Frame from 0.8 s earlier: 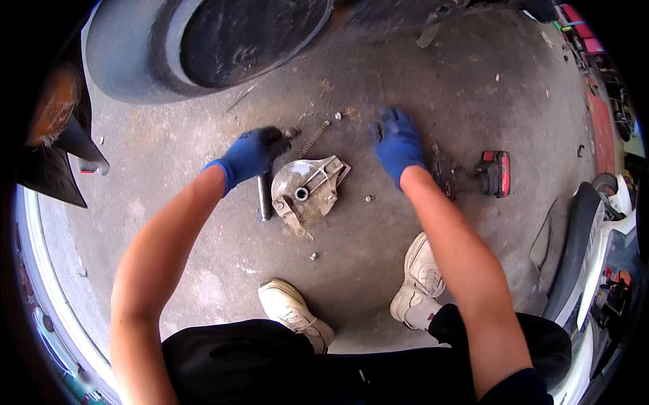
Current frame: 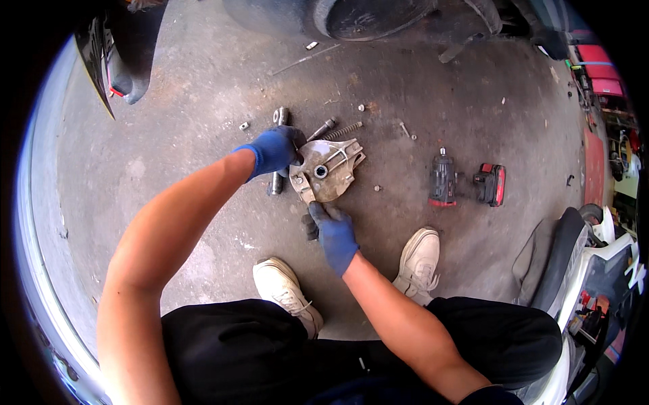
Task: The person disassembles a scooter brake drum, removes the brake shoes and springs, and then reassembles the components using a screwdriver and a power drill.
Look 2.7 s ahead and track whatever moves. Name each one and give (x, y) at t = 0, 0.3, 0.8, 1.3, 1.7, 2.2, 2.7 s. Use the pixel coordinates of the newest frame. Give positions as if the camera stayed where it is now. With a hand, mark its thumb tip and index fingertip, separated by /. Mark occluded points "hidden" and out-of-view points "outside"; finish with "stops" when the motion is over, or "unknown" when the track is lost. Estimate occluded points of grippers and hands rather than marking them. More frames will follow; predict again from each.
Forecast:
left hand: (299, 161)/(304, 149) (302, 163)/(304, 153) (306, 182)/(306, 177) (295, 180)/(304, 179) (292, 178)/(306, 178) (297, 177)/(306, 178) (296, 161)/(296, 157)
right hand: (312, 203)/(308, 207) (315, 205)/(311, 211) (321, 201)/(315, 209) (316, 205)/(311, 215) (310, 207)/(306, 222) (307, 207)/(305, 221) (326, 203)/(327, 217)

